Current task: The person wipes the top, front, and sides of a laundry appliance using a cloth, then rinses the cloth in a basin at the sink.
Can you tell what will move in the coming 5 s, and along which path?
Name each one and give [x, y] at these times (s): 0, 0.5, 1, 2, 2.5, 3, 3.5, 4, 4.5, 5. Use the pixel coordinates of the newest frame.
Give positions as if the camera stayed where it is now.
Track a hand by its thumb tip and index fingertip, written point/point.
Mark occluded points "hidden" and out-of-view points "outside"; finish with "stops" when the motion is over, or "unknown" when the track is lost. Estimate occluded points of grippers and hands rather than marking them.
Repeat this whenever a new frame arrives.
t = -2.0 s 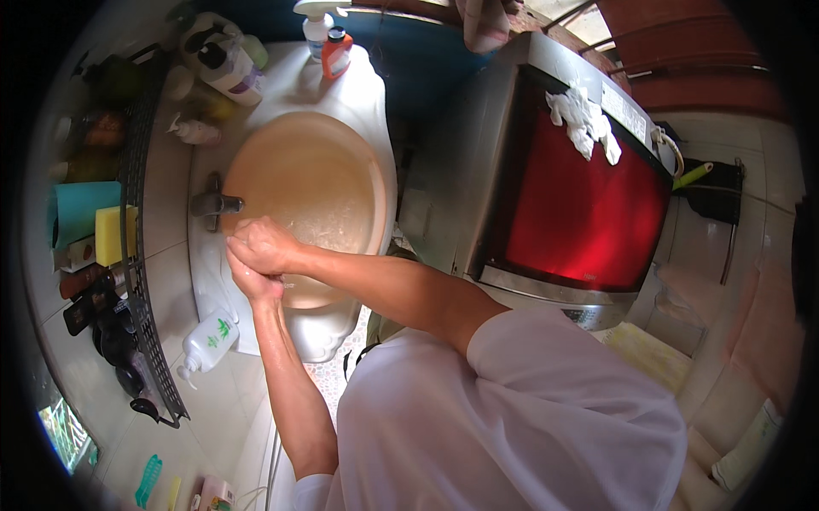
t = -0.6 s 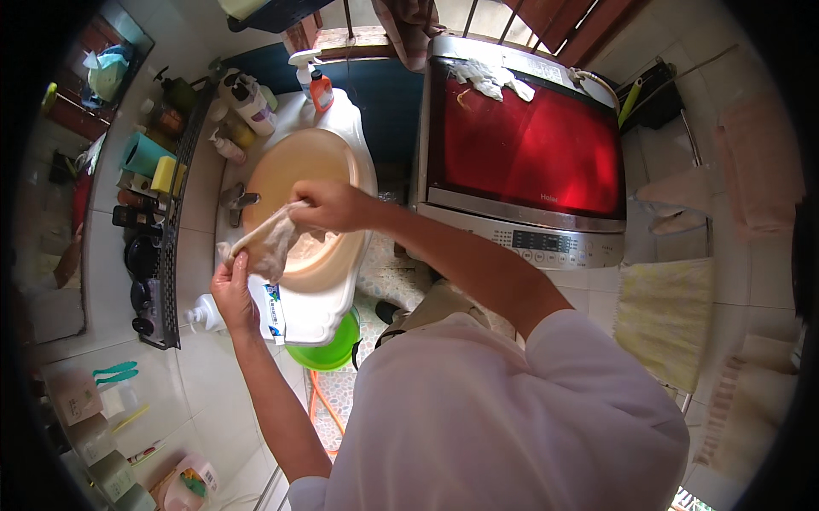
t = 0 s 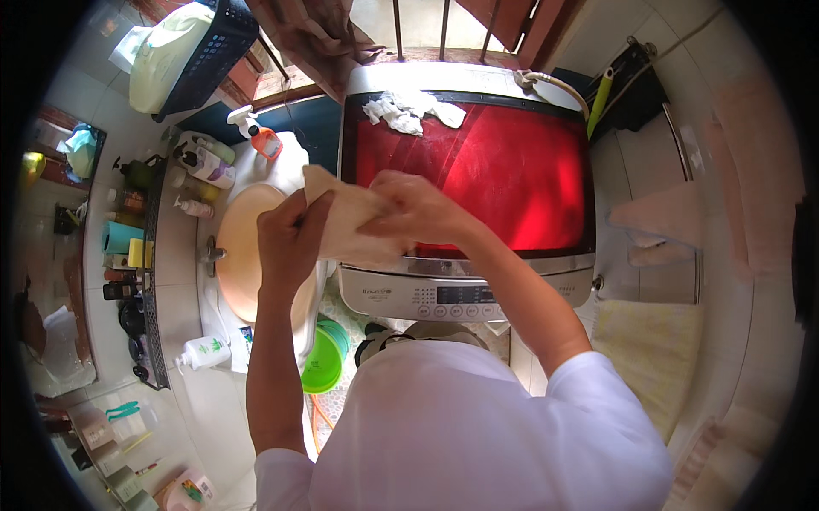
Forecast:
beige cleaning cloth: [351, 222] [498, 187] [515, 192] [386, 176] [442, 225] [547, 287] [423, 273] [445, 157] [450, 121] [399, 122]
thin white wipe: [409, 111] [409, 111] [428, 112] [255, 286] [256, 277] [251, 263] [291, 230] [347, 213] [309, 209] [281, 259]
left hand: [325, 198]/[319, 205] [458, 160]/[470, 161] [437, 133]/[422, 99] [236, 286]/[239, 268] [237, 272]/[243, 254] [235, 252]/[245, 237] [284, 226]/[294, 207] [353, 227]/[354, 207] [319, 213]/[317, 197] [288, 262]/[284, 244]
right hand: [366, 230]/[362, 204] [537, 140]/[532, 142] [483, 234]/[501, 212] [360, 230]/[349, 198] [418, 269]/[418, 233] [519, 304]/[537, 275] [373, 309]/[395, 271] [415, 184]/[414, 152] [417, 150]/[424, 128] [366, 155]/[371, 127]

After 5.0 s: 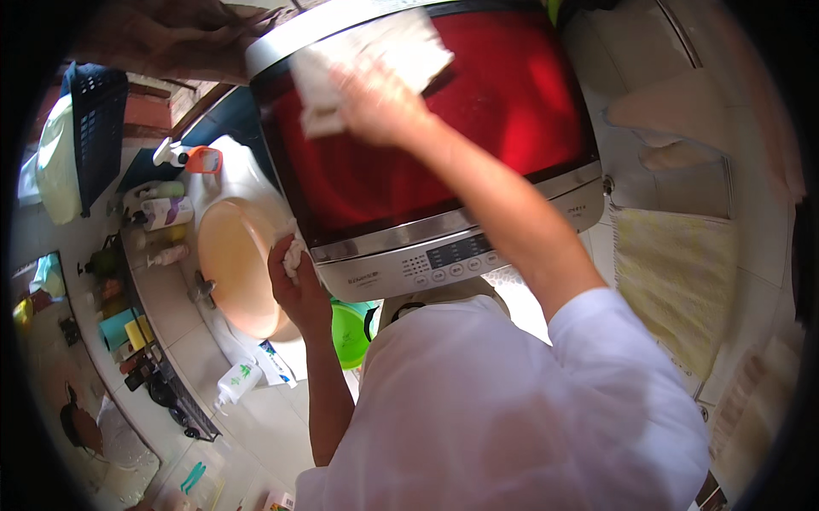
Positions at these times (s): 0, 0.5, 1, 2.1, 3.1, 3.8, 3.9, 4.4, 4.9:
beige cleaning cloth: [371, 64] [484, 130] [500, 107] [354, 46] [472, 68] stops
thin white wipe: [294, 254] [347, 181] [345, 179] [309, 273] [259, 285] [228, 314] [223, 307] [218, 304] [228, 302]
left hand: [302, 255]/[290, 237] [370, 189]/[338, 150] [433, 188]/[422, 152] [306, 286]/[291, 259] [261, 282]/[252, 277] [216, 308]/[224, 300] [216, 308]/[215, 296] [207, 290]/[205, 280] [210, 291]/[219, 301]
right hand: [346, 108]/[341, 78] [457, 173]/[459, 139] [476, 140]/[478, 107] [333, 75]/[327, 33] [460, 93]/[465, 55] stops

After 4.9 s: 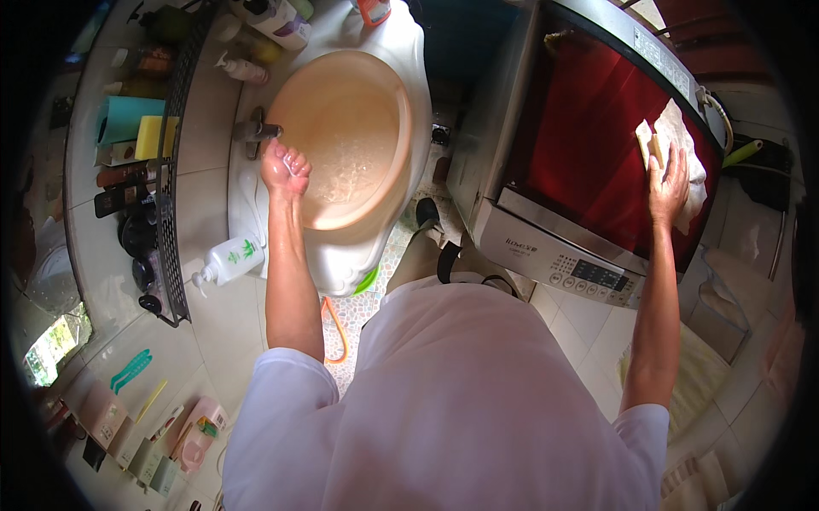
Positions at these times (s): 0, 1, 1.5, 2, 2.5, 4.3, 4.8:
thin white wipe: [290, 164] [289, 172] [301, 162] [345, 191] [334, 165] [298, 93] [305, 114]
left hand: [273, 138]/[279, 155] [273, 157]/[281, 159] [311, 157]/[298, 156] [342, 177]/[336, 180] [324, 157]/[315, 150] [292, 139]/[281, 124] [299, 145]/[302, 143]

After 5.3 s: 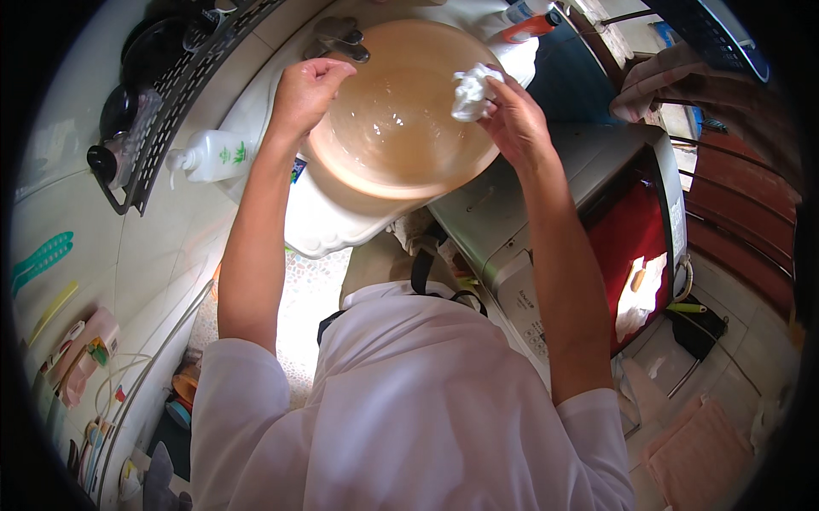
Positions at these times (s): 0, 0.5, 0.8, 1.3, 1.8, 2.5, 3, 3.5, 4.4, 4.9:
thin white wipe: [475, 93] [577, 113] [541, 72] [501, 68] [464, 67] [471, 94] [525, 138] [567, 160] [532, 168] [544, 179]
thin white wipe: hidden hidden hidden hidden hidden hidden [443, 147] [499, 195] [458, 144] [472, 120]
left hand: [350, 67]/[352, 73] [369, 122]/[371, 108] [341, 70]/[333, 57] [402, 74]/[413, 72] [441, 61]/[458, 74] [435, 67]/[471, 79] [436, 119]/[466, 108] [530, 154]/[532, 132] [499, 95]/[513, 49] [517, 169]/[529, 128]
right hand: [495, 77]/[482, 67] [603, 88]/[573, 76] [552, 21]/[532, 25] outside/[490, 18] [445, 55]/[436, 80] [499, 65]/[472, 65] [580, 141]/[573, 126] [603, 172]/[610, 162] [606, 182]/[588, 169] [597, 206]/[591, 192]

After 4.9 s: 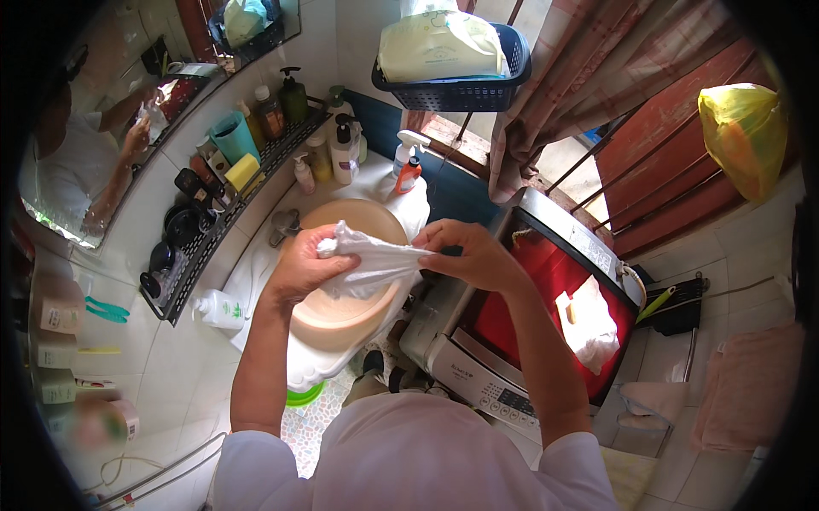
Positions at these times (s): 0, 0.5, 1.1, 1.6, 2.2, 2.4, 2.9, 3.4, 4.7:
thin white wipe: [374, 262] [415, 230] [468, 79] [459, 91] [459, 105] stops
thin white wipe: [328, 248] [333, 237] [392, 101] [362, 133] [392, 208] [391, 219] [384, 218] [379, 184] [456, 87]
left hand: [358, 263]/[363, 241] [354, 228]/[353, 226] [400, 73]/[397, 73] [356, 105]/[376, 108] [354, 209]/[370, 210] [351, 208]/[364, 206] [329, 200]/[342, 196] [330, 183]/[339, 177] [404, 67]/[398, 80]
right hand: [426, 263]/[426, 259] [454, 216]/[454, 220] [500, 44]/[501, 35] [463, 55]/[478, 50] [415, 198]/[411, 198] [413, 213]/[409, 208] [440, 211]/[434, 217] [425, 184]/[428, 185] [500, 59]/[513, 64]

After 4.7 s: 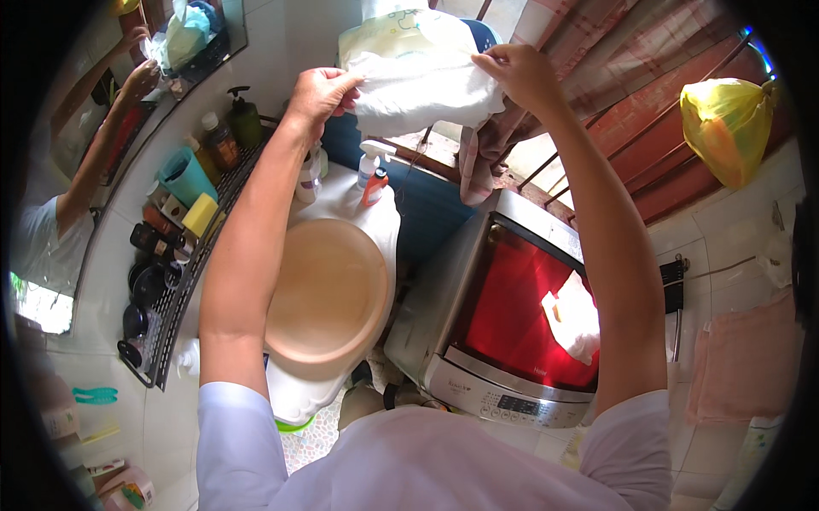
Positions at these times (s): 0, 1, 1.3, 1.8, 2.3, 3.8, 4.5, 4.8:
beige cleaning cloth: [572, 317] [572, 317] [570, 312] [470, 314] [554, 391] [543, 223] [437, 288] [552, 258]
thin white wipe: [422, 93] [391, 80] stops
left hand: [364, 77]/[358, 92] [344, 91]/[331, 79] [281, 276]/[287, 277] [356, 326]/[358, 320] [427, 343]/[417, 319] [349, 393]/[342, 383] [388, 306]/[381, 294] [395, 320]/[391, 313]
right hand: [472, 60]/[485, 64] [570, 261]/[582, 241] [564, 335]/[585, 326] [445, 337]/[450, 310] [541, 401]/[570, 392] [558, 223]/[567, 216] [412, 279]/[419, 271] [540, 273]/[553, 256]

